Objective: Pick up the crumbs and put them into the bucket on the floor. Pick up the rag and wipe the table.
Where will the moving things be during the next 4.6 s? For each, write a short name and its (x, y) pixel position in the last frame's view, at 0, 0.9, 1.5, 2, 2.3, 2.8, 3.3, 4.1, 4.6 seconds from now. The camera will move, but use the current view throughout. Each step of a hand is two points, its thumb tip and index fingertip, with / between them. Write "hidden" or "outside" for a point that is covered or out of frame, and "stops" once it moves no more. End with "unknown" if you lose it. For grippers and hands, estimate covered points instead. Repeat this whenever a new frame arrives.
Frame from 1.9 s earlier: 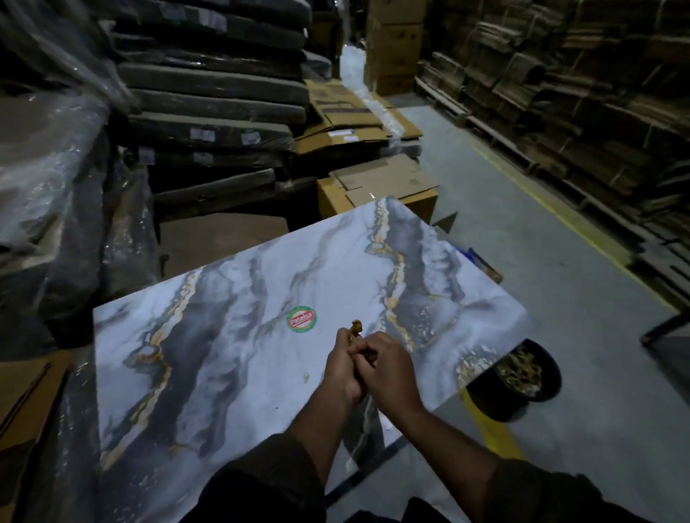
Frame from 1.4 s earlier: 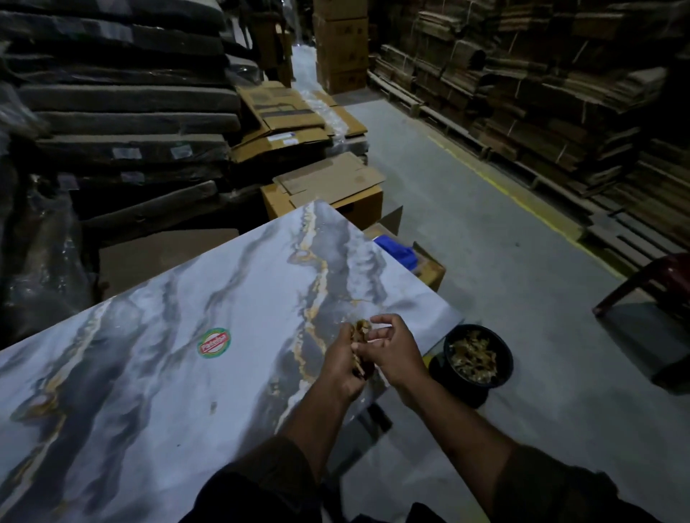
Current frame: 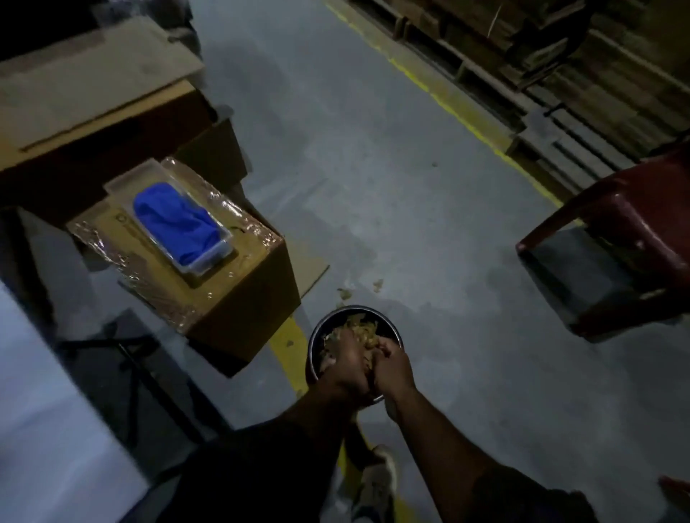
blue rag: (176, 222) (176, 222) (176, 222) (176, 222) (176, 222) (155, 206) (155, 209) outside hidden
left hand: (350, 330)/(380, 343) (355, 337)/(357, 334) (309, 310)/(324, 313) outside/(5, 249) outside (96, 185)/(102, 193) (90, 193)/(105, 203) unknown
right hand: (380, 350)/(370, 338) (366, 344)/(353, 346) (331, 322)/(312, 323) (54, 263)/(36, 273) (0, 237)/outside (159, 224)/(176, 227) (162, 211)/(166, 206) unknown

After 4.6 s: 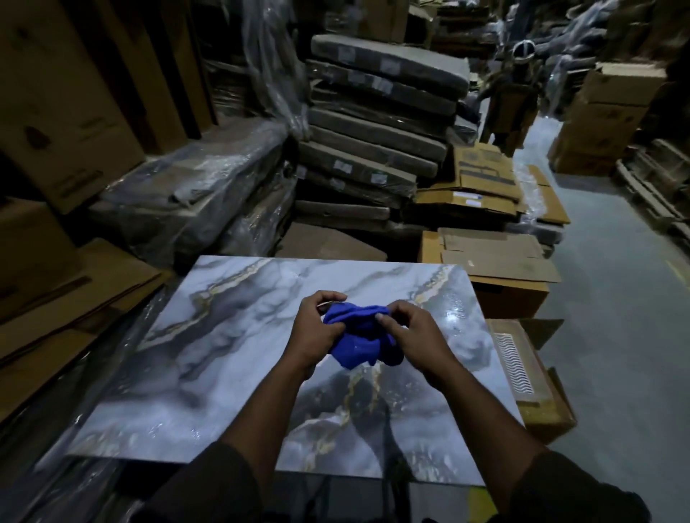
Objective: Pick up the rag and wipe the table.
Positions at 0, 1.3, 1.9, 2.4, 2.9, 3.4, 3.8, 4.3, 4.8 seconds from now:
blue rag: (361, 334) (303, 404) (243, 387) (217, 376) (223, 395) (189, 419) (206, 391) (198, 433) (189, 417)
left hand: (338, 328)/(344, 303) (298, 409)/(280, 382) (227, 388)/(216, 371) (122, 406)/(127, 395) (121, 395)/(118, 381) (115, 379)/(126, 368) (108, 378)/(121, 364) (126, 389)/(134, 375) (140, 351)/(140, 337)
right hand: (381, 312)/(379, 321) (327, 396)/(317, 362) (225, 361)/(234, 360) (186, 375)/(187, 341) (177, 404)/(173, 386) (132, 428)/(130, 408) (139, 383)/(158, 358) (143, 425)/(155, 397) (137, 404)/(143, 376)

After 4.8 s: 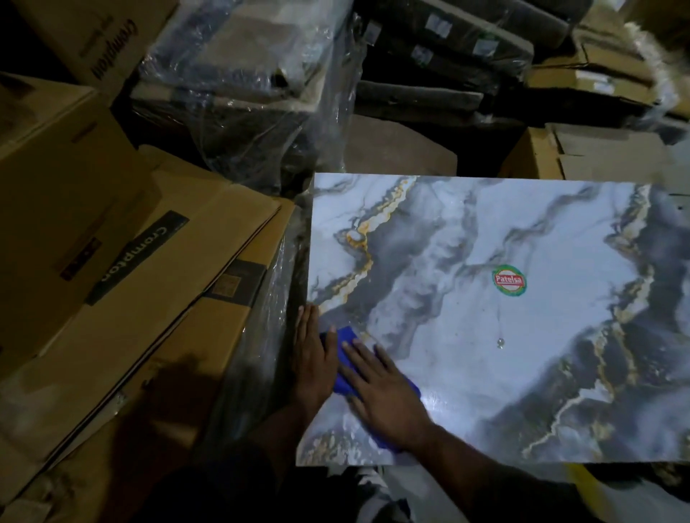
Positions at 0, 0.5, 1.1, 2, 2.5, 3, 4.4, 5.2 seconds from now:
blue rag: (369, 383) (358, 317) (378, 253) (367, 250) (383, 192) (341, 244) (366, 409) (376, 400)
left hand: (329, 327)/(312, 305) (330, 304)/(308, 283) (337, 256)/(318, 251) (344, 256)/(328, 232) (350, 265)/(332, 238) (343, 252)/(329, 230) (342, 340)/(339, 308) (350, 343)/(344, 312)
right hand: (348, 393)/(339, 357) (339, 329)/(336, 296) (360, 262)/(368, 233) (355, 259)/(347, 238) (368, 191)/(378, 169) (332, 257)/(316, 236) (346, 431)/(341, 390) (361, 417)/(347, 380)

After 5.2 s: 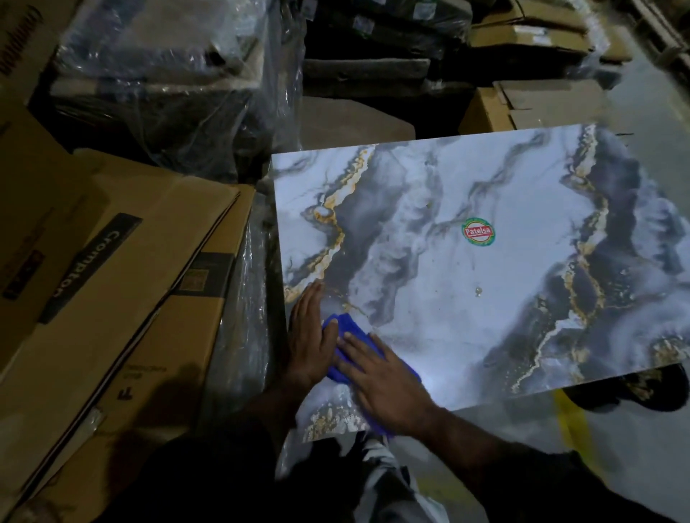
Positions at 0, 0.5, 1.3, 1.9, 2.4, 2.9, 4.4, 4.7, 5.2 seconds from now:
blue rag: (367, 367) (353, 333) (338, 219) (340, 398) (373, 300) (365, 199) (442, 344) (424, 291) (479, 300)
left hand: (331, 315)/(321, 286) (320, 298)/(312, 280) (310, 281)/(291, 264) (282, 302)/(283, 282) (328, 273)/(318, 257) (331, 225)/(314, 217) (378, 267)/(361, 247) (376, 272)/(364, 249) (382, 274)/(371, 252)
right hand: (354, 386)/(335, 352) (332, 343)/(328, 311) (319, 226)/(321, 201) (327, 416)/(299, 397) (355, 309)/(354, 275) (348, 206)/(355, 179) (418, 354)/(429, 323) (409, 305)/(416, 276) (457, 298)/(484, 273)

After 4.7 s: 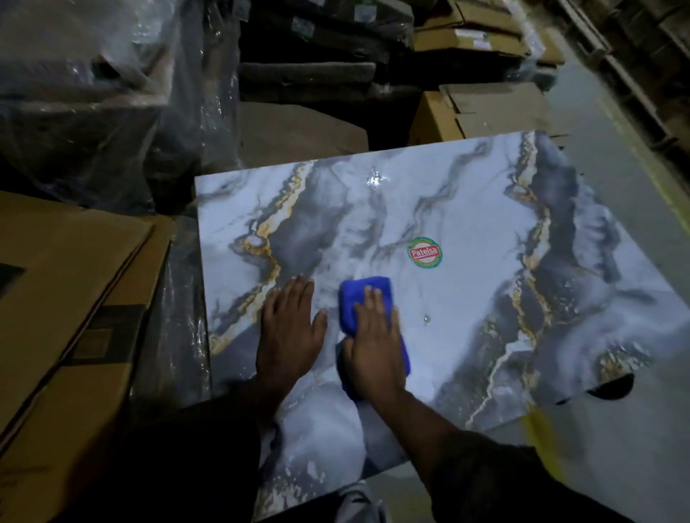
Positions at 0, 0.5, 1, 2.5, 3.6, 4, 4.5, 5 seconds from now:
blue rag: (371, 326) (431, 329) (435, 392) (376, 217) (326, 186) (374, 274) (418, 385) (484, 370)
left hand: (318, 308)/(304, 283) (325, 311)/(312, 285) (332, 318)/(318, 291) (319, 220)/(315, 230) (313, 206)/(310, 214) (331, 238)/(319, 228) (391, 340)/(380, 312) (396, 350)/(384, 315)
right hand: (355, 344)/(362, 309) (408, 329)/(434, 299) (420, 395)/(431, 354) (353, 214)/(386, 199) (326, 195)/(302, 181) (374, 285)/(346, 269) (401, 411)/(387, 366) (449, 364)/(486, 343)

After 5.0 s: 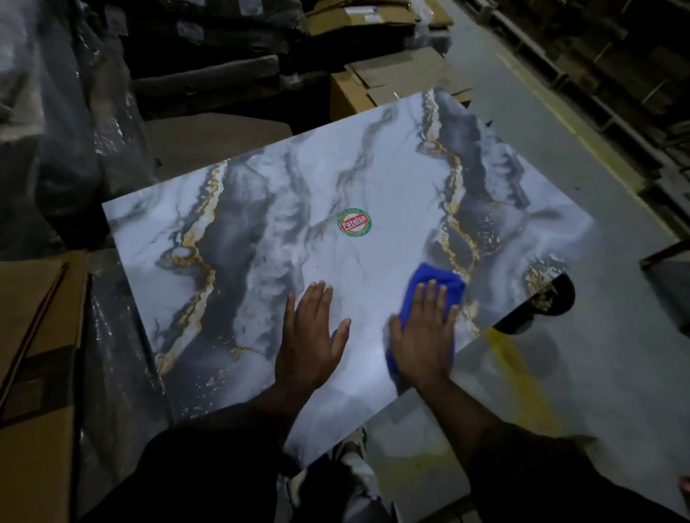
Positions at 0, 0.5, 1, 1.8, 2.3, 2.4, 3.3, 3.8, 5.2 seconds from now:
blue rag: (428, 313) (440, 308) (406, 332) (316, 279) (394, 243) (381, 227) (356, 230) (305, 168) (393, 330)
left hand: (342, 317)/(326, 289) (343, 316)/(326, 290) (335, 315)/(327, 294) (320, 305)/(300, 284) (308, 256)/(291, 237) (307, 255)/(291, 238) (282, 215)/(268, 197) (282, 216)/(267, 195) (376, 299)/(351, 272)
right hand: (396, 316)/(425, 288) (418, 311)/(442, 280) (395, 334)/(402, 310) (308, 295)/(297, 261) (373, 247)/(394, 223) (357, 231)/(379, 208) (334, 235)/(357, 207) (282, 174)/(305, 148) (375, 342)/(384, 300)

